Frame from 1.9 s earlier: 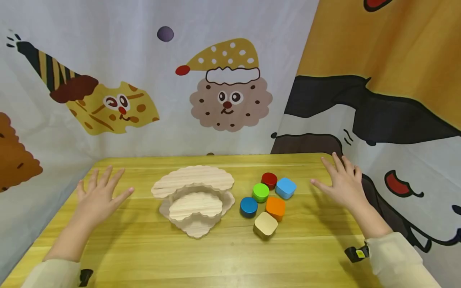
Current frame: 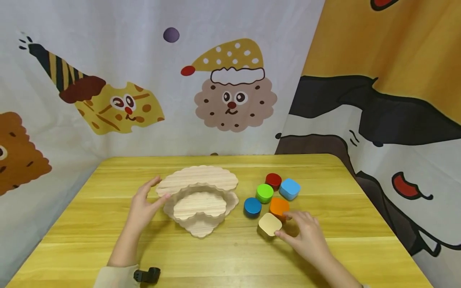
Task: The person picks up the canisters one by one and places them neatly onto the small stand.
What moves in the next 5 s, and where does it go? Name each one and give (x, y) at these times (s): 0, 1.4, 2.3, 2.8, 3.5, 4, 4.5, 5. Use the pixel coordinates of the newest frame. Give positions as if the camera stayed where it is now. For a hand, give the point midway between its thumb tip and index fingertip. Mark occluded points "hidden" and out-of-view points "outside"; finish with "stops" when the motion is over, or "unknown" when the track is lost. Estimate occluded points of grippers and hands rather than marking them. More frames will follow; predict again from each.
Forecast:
gold square canister: (269, 226) (269, 228) (272, 225) (268, 219) (255, 207) (239, 195) (220, 185) (202, 179)
right hand: (280, 225) (273, 232) (275, 230) (274, 223) (260, 210) (244, 196) (224, 187) (206, 179)

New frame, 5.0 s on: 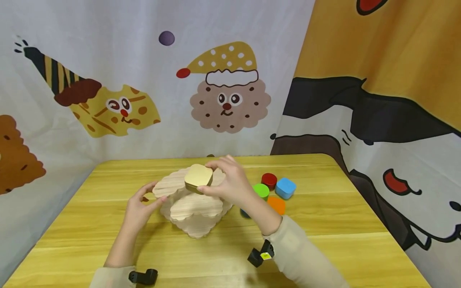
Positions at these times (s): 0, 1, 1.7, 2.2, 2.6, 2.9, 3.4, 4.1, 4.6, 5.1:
gold square canister: (198, 178) (167, 176) (163, 180) stops
right hand: (202, 179) (170, 177) (164, 179) (163, 181) (164, 181) (167, 181) (189, 185) (226, 192) (243, 197) (247, 201)

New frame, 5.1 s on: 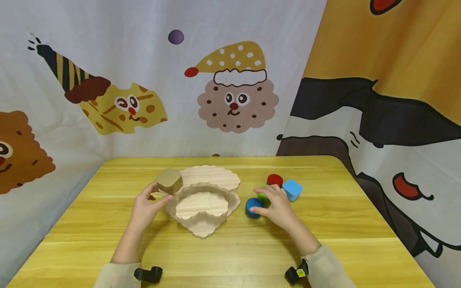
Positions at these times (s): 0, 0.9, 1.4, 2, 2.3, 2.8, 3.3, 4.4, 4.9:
dark blue round canister: (254, 208) (255, 207) (255, 207) (255, 203) (255, 201) (253, 198) (245, 190) (218, 175) (207, 172)
right hand: (253, 201) (252, 208) (252, 207) (252, 204) (252, 202) (250, 198) (242, 190) (215, 176) (203, 172)

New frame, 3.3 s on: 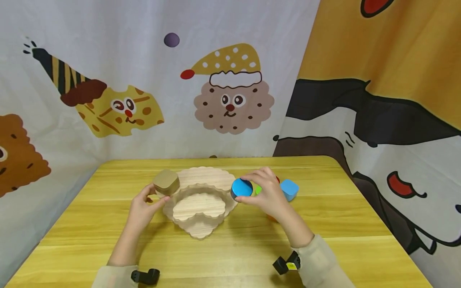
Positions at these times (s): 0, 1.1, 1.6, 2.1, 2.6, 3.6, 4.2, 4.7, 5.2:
dark blue round canister: (241, 190) (215, 176) (203, 173) (195, 169) (190, 170) stops
right hand: (239, 191) (211, 177) (199, 173) (191, 168) (186, 168) (184, 170) (200, 172) (220, 180) (242, 187)

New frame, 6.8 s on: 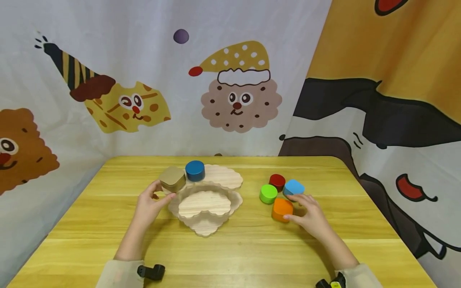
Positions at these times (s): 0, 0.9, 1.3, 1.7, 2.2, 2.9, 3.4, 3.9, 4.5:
orange square canister: (282, 210) (283, 209) (284, 209) (285, 206) (280, 200) (265, 183) (253, 172) (237, 165) (222, 164)
right hand: (287, 207) (286, 210) (287, 209) (287, 205) (282, 199) (267, 182) (255, 170) (238, 163) (224, 162)

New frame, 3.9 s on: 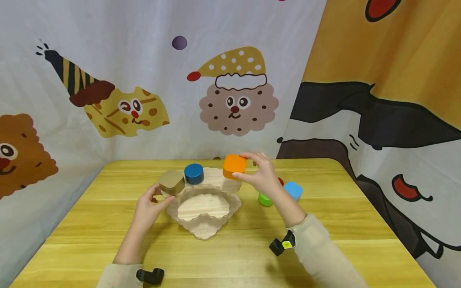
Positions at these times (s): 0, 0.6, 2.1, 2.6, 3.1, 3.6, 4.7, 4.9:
orange square canister: (235, 167) (221, 166) (214, 172) stops
right hand: (237, 165) (222, 164) (216, 169) (231, 172) (249, 178) (272, 185) (295, 188) (296, 189)

